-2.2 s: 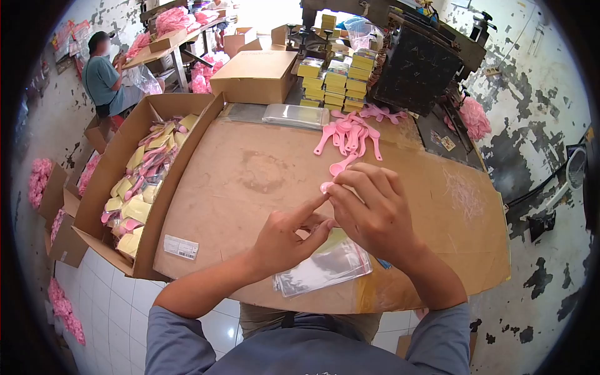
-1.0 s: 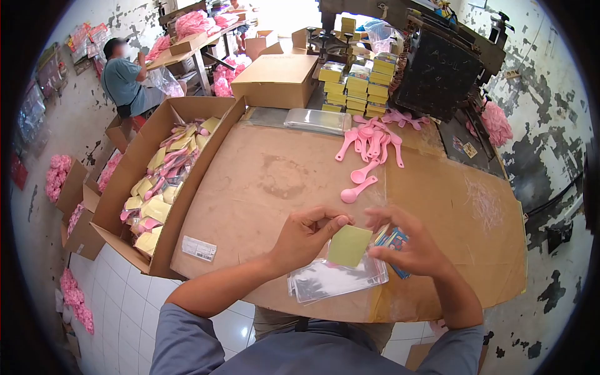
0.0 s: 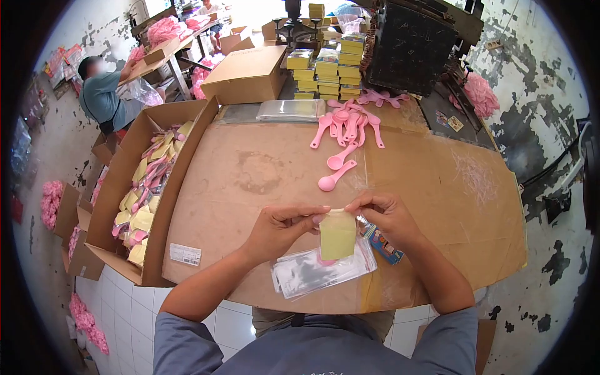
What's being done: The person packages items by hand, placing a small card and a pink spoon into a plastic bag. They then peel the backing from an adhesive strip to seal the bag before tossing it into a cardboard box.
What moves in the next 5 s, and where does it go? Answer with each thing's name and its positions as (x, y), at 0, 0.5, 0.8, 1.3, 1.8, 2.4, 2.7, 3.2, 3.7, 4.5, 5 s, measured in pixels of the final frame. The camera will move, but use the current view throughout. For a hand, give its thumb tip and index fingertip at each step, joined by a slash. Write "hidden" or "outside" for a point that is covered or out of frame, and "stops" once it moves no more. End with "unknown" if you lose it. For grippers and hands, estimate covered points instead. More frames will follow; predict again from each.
clear packet with yellow card and pink spoon: (337, 236) (336, 236) (334, 236) (335, 236) (335, 227) (321, 203) (127, 130) hidden hidden hidden hidden
blue picture card with yellow back: (385, 247) (385, 247) (385, 247) (385, 247) (385, 247) (385, 247) (385, 247) (387, 239) (369, 206) (346, 223) (346, 221)
clear plastic bag: hidden hidden hidden hidden hidden hidden (322, 263) (325, 264) (327, 251) (323, 247) (323, 247)
left hand: (317, 221)/(326, 210) (318, 220)/(326, 210) (317, 219)/(326, 208) (317, 217)/(326, 206) (315, 211)/(322, 193) (306, 210)/(312, 199) (141, 154)/(170, 126) (331, 247)/(330, 232) (329, 234)/(331, 218) (330, 233)/(332, 211) (328, 231)/(332, 208)
right hand: (355, 212)/(346, 210) (352, 218)/(345, 213) (352, 217)/(346, 211) (352, 219)/(346, 206) (346, 234)/(339, 200) (359, 214)/(351, 189) (383, 189)/(380, 173) (394, 240)/(391, 218) (380, 212)/(375, 197) (362, 223)/(357, 209) (362, 219)/(359, 207)

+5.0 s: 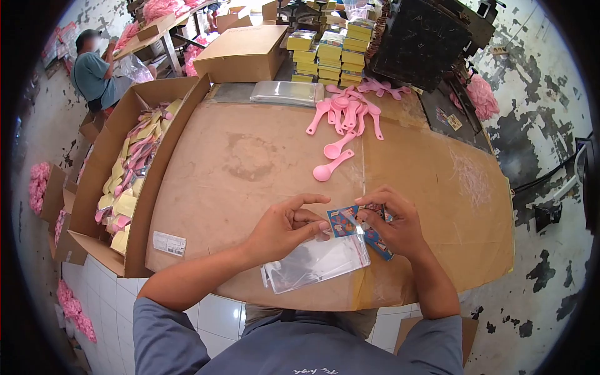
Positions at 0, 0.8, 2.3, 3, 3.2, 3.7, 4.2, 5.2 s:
blue picture card with yellow back: (349, 220) (312, 233) (309, 229) (317, 235) (320, 238) (311, 252) (304, 245) (324, 232)
pink plastic spoon: (332, 166) (332, 166) (315, 242) (325, 225) (319, 220) hidden hidden (323, 234)
left hand: (324, 226)/(328, 201) (317, 218)/(322, 205) (318, 218)/(327, 208) (323, 234)/(332, 204) (317, 221)/(324, 198) (313, 226)/(315, 199) (306, 215)/(309, 180) (314, 211)/(321, 202)
right hand: (361, 215)/(358, 202) (354, 178)/(349, 168) (347, 213)/(343, 198) (339, 222)/(336, 209) (333, 206)/(335, 191) (326, 210)/(324, 197) (493, 190)/(492, 184) (342, 211)/(335, 202)

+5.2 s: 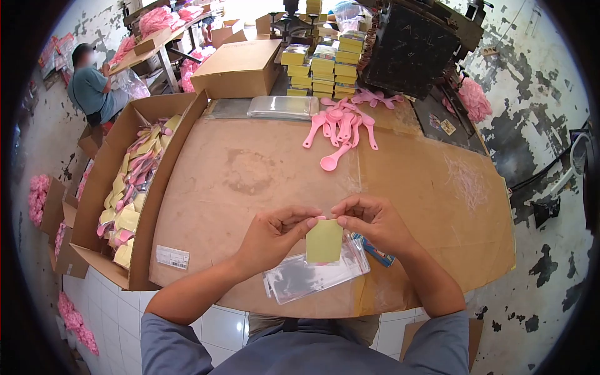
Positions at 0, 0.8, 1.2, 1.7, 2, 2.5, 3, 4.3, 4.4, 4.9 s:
blue picture card with yellow back: (323, 242) (324, 246) (325, 237) (288, 168) (237, 157) (154, 140) stops
pink plastic spoon: (322, 244) (330, 258) (330, 253) (305, 196) hidden hidden hidden hidden hidden hidden
clear plastic bag: (323, 242) (324, 248) (325, 239) (291, 174) (239, 161) (154, 140) stops
blue picture card with yellow back: (382, 242) (382, 242) (382, 242) (382, 242) (382, 242) (385, 238) (371, 265) (338, 234) (327, 232) (306, 243)
clear plastic bag: hidden hidden hidden hidden (314, 273) (321, 269) (322, 262) (316, 256) (314, 252) (305, 246)
left hand: (313, 222)/(319, 213) (309, 221)/(322, 219) (309, 220)/(320, 211) (269, 184)/(273, 169) (299, 204)/(295, 184) (324, 251)/(320, 242) (324, 248)/(322, 239) (321, 241)/(320, 208) (319, 233)/(315, 200) (313, 228)/(317, 211)
right hand: (340, 221)/(333, 212) (347, 226)/(341, 221) (343, 233)/(336, 215) (367, 208)/(362, 191) (390, 227)/(391, 209) (391, 229)/(390, 220) (378, 264)/(372, 256) (353, 228)/(349, 215) (353, 232)/(350, 219) (349, 166)/(339, 153)

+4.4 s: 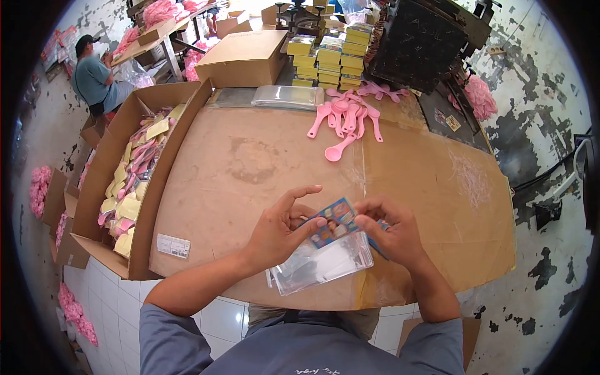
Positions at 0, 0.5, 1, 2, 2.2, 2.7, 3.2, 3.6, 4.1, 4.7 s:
blue picture card with yellow back: (331, 222) (310, 232) (308, 223) hidden hidden (310, 250) (303, 238) (312, 227) stops
pink plastic spoon: (339, 148) (341, 150) (346, 197) (338, 229) (328, 222) (320, 220) (312, 218) (317, 209) (315, 201) (314, 202)
clear plastic bag: (317, 242) (307, 235) (308, 226) (322, 238) (320, 234) (309, 248) (302, 235) (311, 225) stops
left hand: (322, 223)/(319, 190) (316, 218)/(321, 201) (313, 208)/(317, 194) (315, 235)/(327, 206) (323, 235)/(331, 207) (315, 222)/(314, 190) (306, 209)/(310, 187) (308, 204)/(313, 189) (304, 199)/(309, 193) (305, 200)/(308, 194)
right hand: (357, 223)/(354, 210) (354, 157)/(344, 143) (367, 200)/(354, 189) (346, 214)/(350, 206) (336, 218)/(342, 210) (323, 209)/(318, 192) (451, 179)/(447, 180) (483, 189)/(486, 170) (471, 188)/(471, 185) (483, 186)/(484, 170)

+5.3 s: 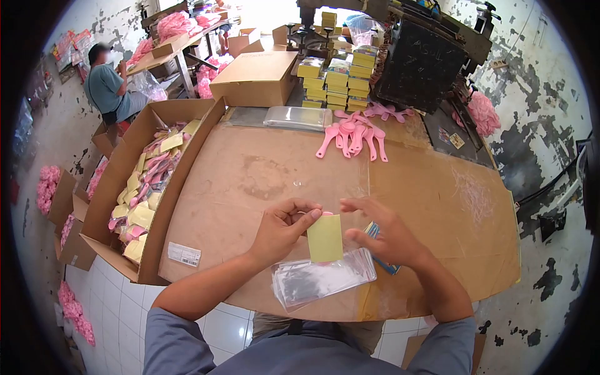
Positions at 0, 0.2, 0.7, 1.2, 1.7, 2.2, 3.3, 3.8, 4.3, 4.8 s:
blue picture card with yellow back: (325, 238) (327, 241) (334, 250) (333, 250) (334, 253) (330, 253) (328, 253) (329, 250) (333, 230) (172, 145)
pink plastic spoon: (327, 216) (327, 217) (337, 242) (336, 247) (336, 249) (332, 258) (330, 261) (329, 260) hidden hidden
clear plastic bag: (325, 235) (327, 239) (335, 244) (333, 250) (334, 253) (330, 253) (328, 253) (329, 250) (333, 230) (172, 145)
left hand: (316, 213)/(317, 209) (317, 217)/(319, 213) (320, 223)/(325, 216) (315, 230)/(321, 221) (314, 230)/(325, 224) (317, 228)/(323, 223) (321, 230)/(323, 217) (318, 231)/(321, 214) (321, 235)/(323, 219) (301, 203)/(303, 191)
right hand: (352, 230)/(350, 206) (335, 231)/(331, 215) (348, 226)/(344, 218) (350, 225)/(345, 220) (353, 229)/(347, 224) (353, 229)/(346, 227) (351, 229)/(347, 224) (346, 237)/(341, 214) (349, 234)/(346, 211) (398, 237)/(401, 224)

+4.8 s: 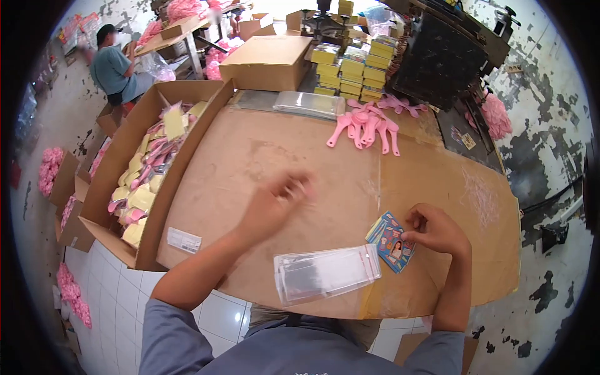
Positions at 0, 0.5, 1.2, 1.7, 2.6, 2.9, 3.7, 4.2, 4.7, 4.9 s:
blue picture card with yellow back: (396, 247) (398, 241) (376, 220) (365, 238) (327, 239) (325, 243) (326, 243) (325, 239) (322, 243) (320, 238)
clear plastic bag: (328, 273) (335, 268) (331, 260) (329, 259) (325, 242) (321, 246) (322, 246) (323, 240) (317, 244) (315, 245)
pink plastic spoon: hidden hidden hidden hidden hidden hidden (381, 197) (362, 195) (353, 203) (318, 249)
bunch of pink plastic spoons: (366, 128) (366, 128) (366, 128) (366, 128) (366, 128) (359, 129) (408, 171) stops
left hand: (310, 194)/(313, 181) (334, 248)/(336, 242) (338, 236)/(338, 209) (340, 242)/(344, 213) (333, 221)/(336, 207) (334, 224)/(338, 209) (334, 227)/(339, 221) (330, 222)/(337, 214) (331, 223)/(337, 214) (329, 216)/(334, 204)
right hand: (406, 235)/(410, 222) (407, 232)/(412, 224) (389, 215)/(387, 206) (370, 230)/(372, 218) (377, 143)/(384, 122) (340, 113)/(353, 99) (388, 187)/(383, 170) (365, 197)/(365, 171) (355, 206)/(368, 172) (349, 218)/(344, 193)

